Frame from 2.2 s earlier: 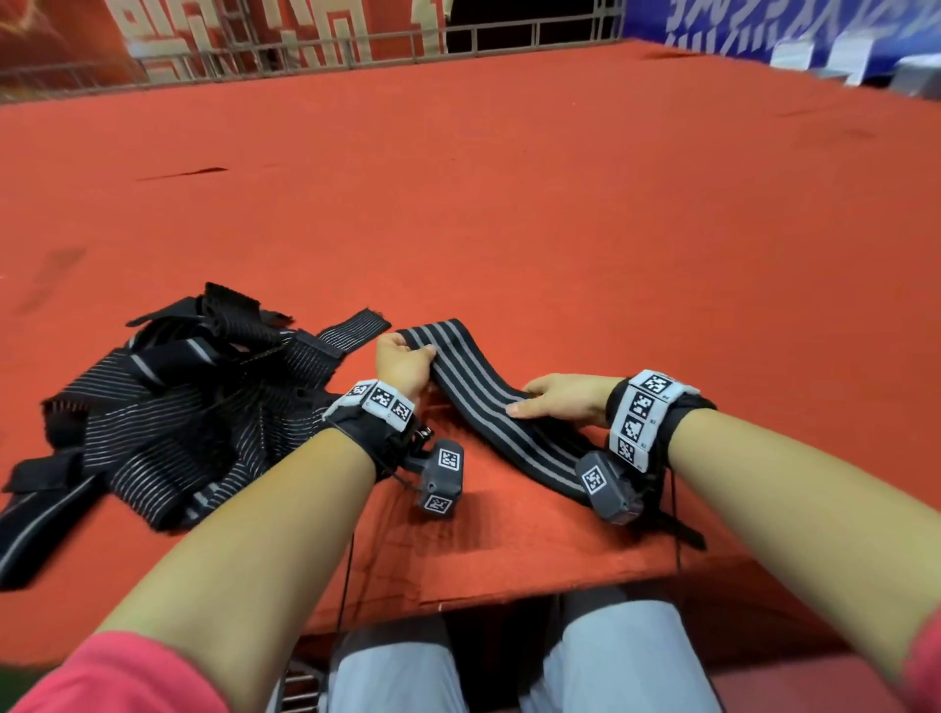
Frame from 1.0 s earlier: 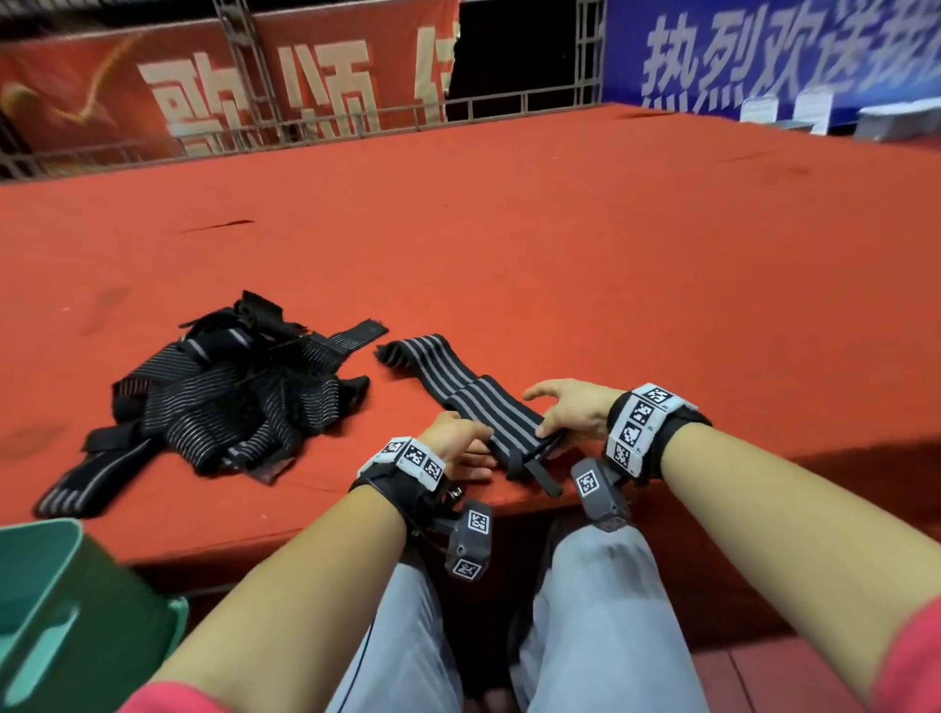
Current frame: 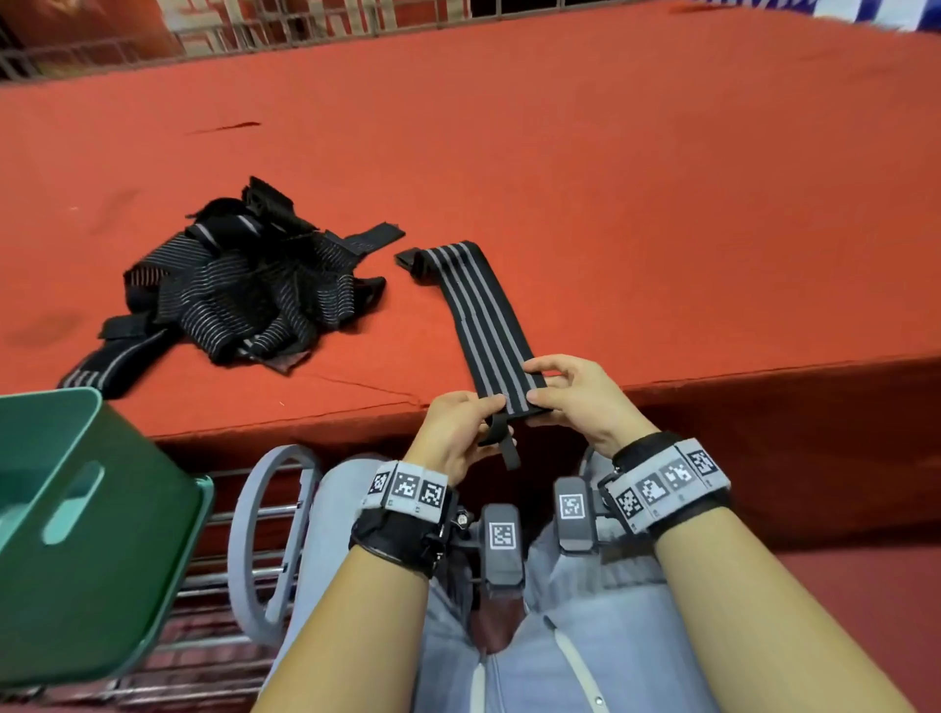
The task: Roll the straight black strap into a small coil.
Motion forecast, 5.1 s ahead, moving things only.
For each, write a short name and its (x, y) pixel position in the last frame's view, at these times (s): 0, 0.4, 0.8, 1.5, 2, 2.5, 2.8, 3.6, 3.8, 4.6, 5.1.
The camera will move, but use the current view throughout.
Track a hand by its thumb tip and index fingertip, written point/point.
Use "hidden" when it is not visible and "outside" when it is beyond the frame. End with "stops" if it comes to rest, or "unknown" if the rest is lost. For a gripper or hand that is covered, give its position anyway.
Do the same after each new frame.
black strap with gray stripes: (482, 323) (480, 317) (484, 289) (481, 292) (464, 250) (470, 283) (469, 287) (470, 285) (470, 281) (462, 284) (461, 284)
left hand: (503, 400)/(496, 409) (491, 388)/(471, 375) (444, 316)/(440, 311) (448, 255)/(452, 244) (437, 252)/(446, 225) (471, 279)/(461, 260) (474, 287)/(463, 268) (463, 357)/(480, 336) (465, 386)/(486, 346) (468, 361)/(471, 363) (463, 358)/(449, 352)
right hand: (530, 398)/(523, 372) (545, 404)/(515, 380) (553, 318)/(546, 312) (531, 277)/(523, 276) (514, 272)/(507, 272) (527, 336)/(523, 332) (531, 352)/(521, 341) (521, 374)/(512, 364) (515, 369)/(509, 363) (503, 359)/(498, 361) (498, 361)/(497, 362)

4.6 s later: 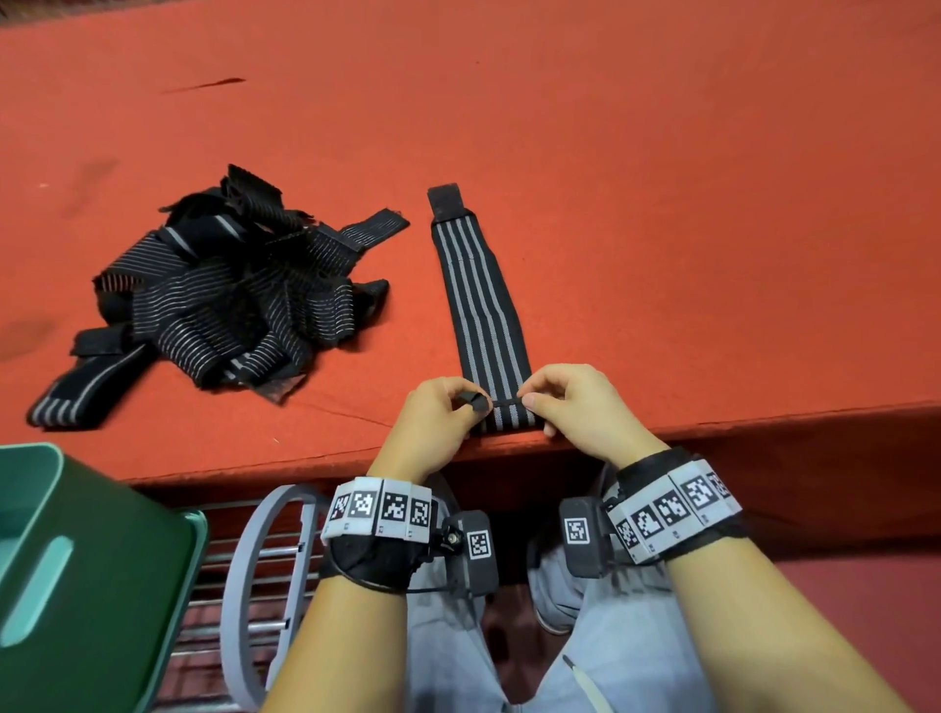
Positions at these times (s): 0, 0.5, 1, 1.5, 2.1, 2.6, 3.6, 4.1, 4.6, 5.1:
left hand: (487, 398)/(491, 402) (481, 393)/(466, 389) (500, 431)/(497, 403) (490, 398)/(492, 384) (482, 373)/(484, 370) (482, 387)/(481, 356) (473, 398)/(473, 397) (484, 401)/(480, 376) (478, 389)/(472, 362) (478, 393)/(475, 360)
right hand: (527, 396)/(522, 400) (522, 396)/(521, 401) (527, 426)/(513, 406) (523, 393)/(522, 385) (518, 400)/(515, 375) (512, 371)/(507, 355) (516, 410)/(508, 385) (512, 398)/(503, 379) (509, 396)/(502, 364) (510, 385)/(507, 364)

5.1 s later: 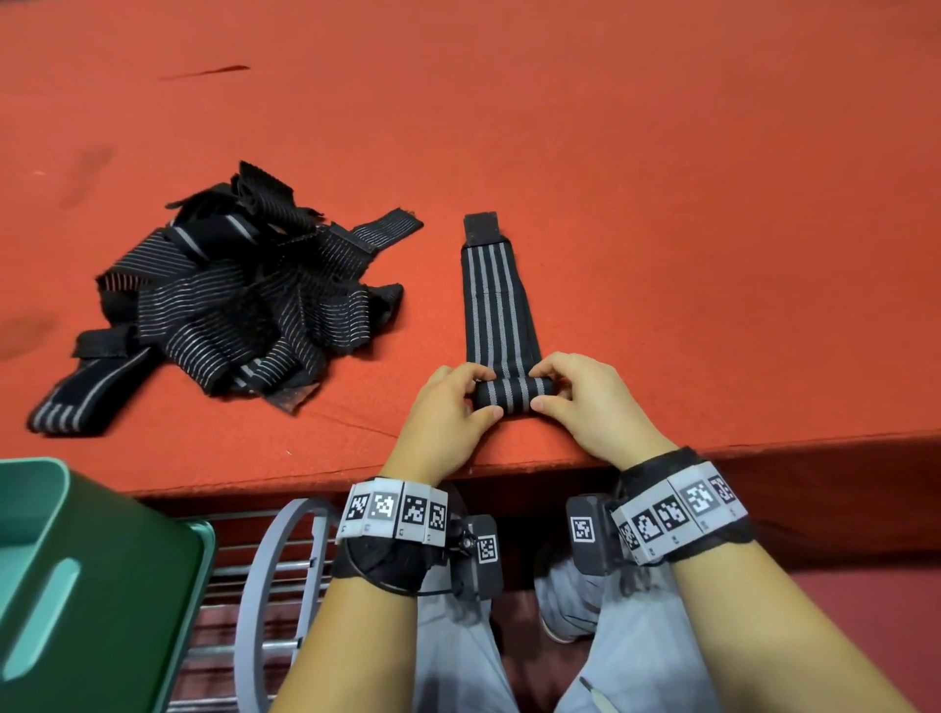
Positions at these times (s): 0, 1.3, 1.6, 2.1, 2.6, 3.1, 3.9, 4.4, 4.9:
black strap with gray stripes: (498, 323) (502, 345) (502, 342) (502, 346) (502, 343) (504, 358) (503, 356) (503, 362) (507, 364)
left hand: (500, 409)/(497, 374) (493, 392)/(500, 381) (502, 405)/(503, 383) (499, 413)/(498, 376) (505, 417)/(503, 376) (503, 419)/(504, 388) (504, 440)/(496, 384) (501, 436)/(497, 399) (508, 443)/(501, 399)
right hand: (533, 401)/(530, 379) (533, 389)/(527, 383) (521, 400)/(524, 390) (533, 427)/(525, 378) (531, 417)/(529, 383) (530, 434)/(521, 396) (530, 441)/(532, 391) (528, 434)/(529, 407) (522, 410)/(525, 409)

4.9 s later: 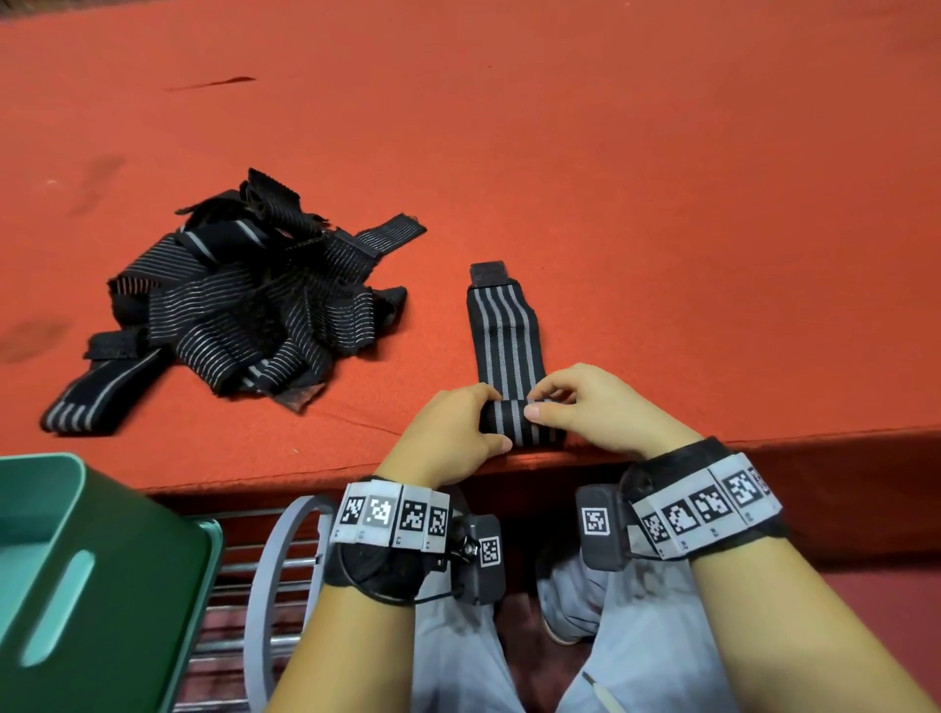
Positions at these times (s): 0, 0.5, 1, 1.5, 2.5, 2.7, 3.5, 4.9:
black strap with gray stripes: (509, 363) (510, 363) (510, 363) (510, 360) (507, 342) (506, 344) (514, 385) (511, 371)
left hand: (510, 440)/(503, 397) (506, 439)/(499, 405) (510, 441)/(500, 407) (509, 420)/(500, 389) (502, 383)/(497, 352) (504, 402)/(499, 353) (508, 422)/(503, 394) (516, 416)/(505, 367)
right hand: (523, 408)/(526, 407) (534, 377)/(577, 400) (526, 388)/(534, 400) (534, 430)/(527, 376) (522, 396)/(519, 354) (523, 386)/(520, 352) (533, 425)/(528, 389) (521, 405)/(519, 375)

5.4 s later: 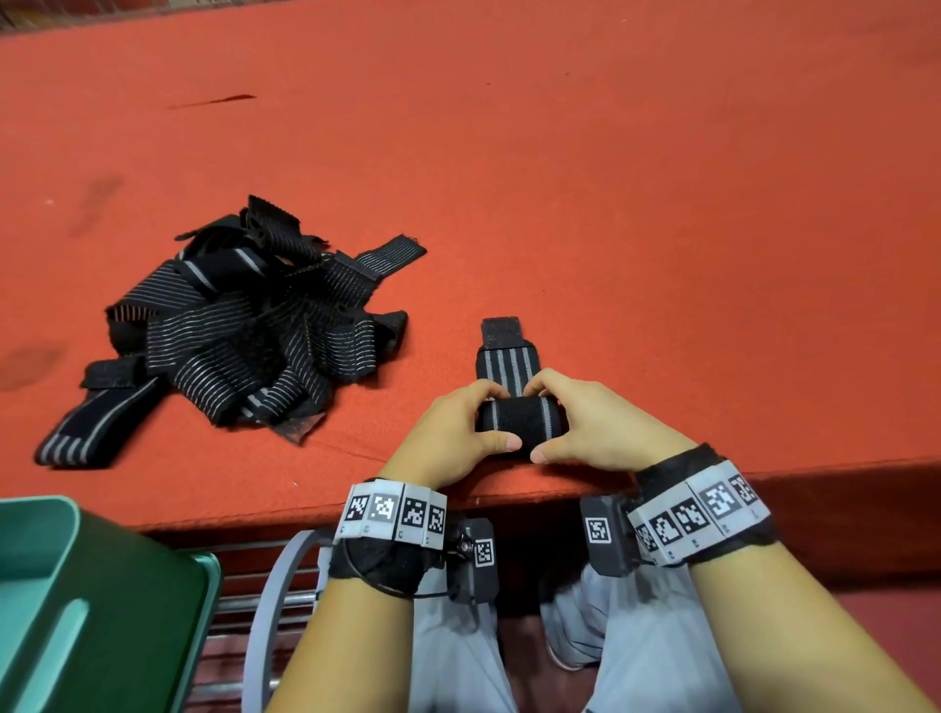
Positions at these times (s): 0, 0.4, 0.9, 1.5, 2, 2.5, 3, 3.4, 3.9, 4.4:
black strap with gray stripes: (515, 403) (516, 412) (518, 414) (512, 403) (512, 395) (515, 397) (510, 392) (518, 429) (516, 418) (513, 397)
left hand: (519, 440)/(510, 399) (514, 459)/(508, 409) (514, 447)/(509, 411) (501, 400)/(495, 385) (509, 402)/(491, 367) (507, 436)/(494, 369) (501, 426)/(498, 370) (504, 444)/(497, 407) (501, 408)/(498, 390) (505, 400)/(500, 369)
right hand: (531, 457)/(526, 403) (535, 446)/(527, 410) (534, 439)/(525, 400) (525, 397)/(527, 377) (520, 427)/(525, 383) (526, 426)/(523, 369) (518, 411)/(518, 374) (528, 425)/(531, 400) (530, 442)/(519, 384) (525, 400)/(525, 367)

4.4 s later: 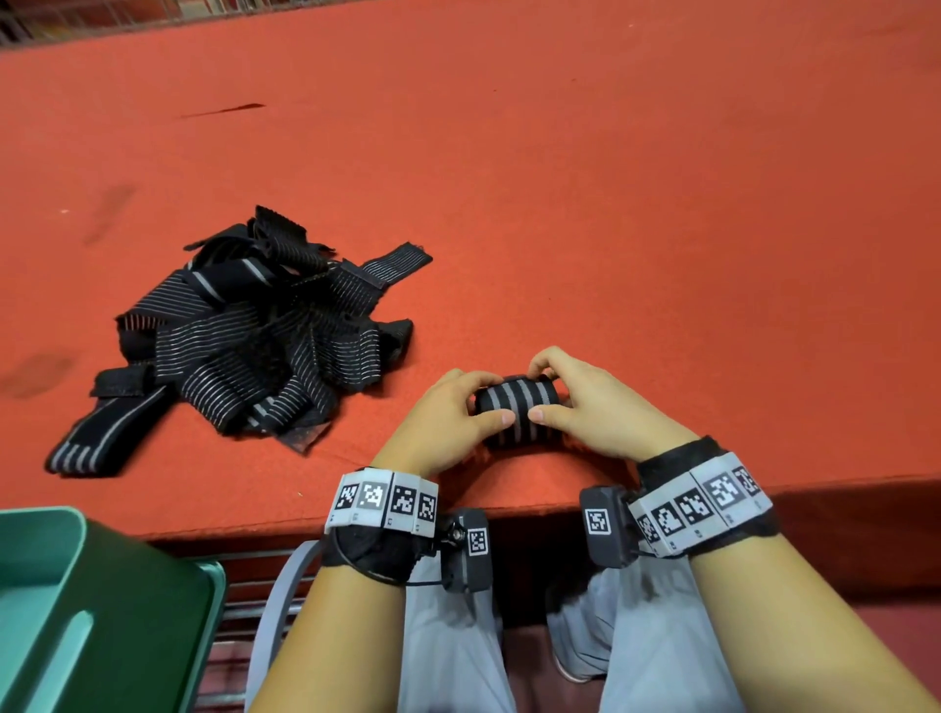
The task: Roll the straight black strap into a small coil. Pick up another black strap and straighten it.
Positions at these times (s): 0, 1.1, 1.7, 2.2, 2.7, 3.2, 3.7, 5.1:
black strap with gray stripes: (518, 409) (505, 377) (506, 385) (561, 367) (716, 304) (761, 292) (764, 289) (667, 314)
left hand: (510, 412)/(505, 379) (499, 399)/(482, 347) (501, 422)/(482, 364) (553, 415)/(518, 367) (693, 344)/(667, 328) (718, 337)/(719, 295) (716, 334)/(722, 281) (246, 316)/(265, 298)
right hand: (530, 411)/(530, 378) (517, 398)/(509, 351) (517, 418)/(505, 354) (550, 385)/(545, 322) (691, 341)/(665, 260) (741, 305)/(712, 276) (741, 295)/(707, 274) (326, 334)/(309, 325)

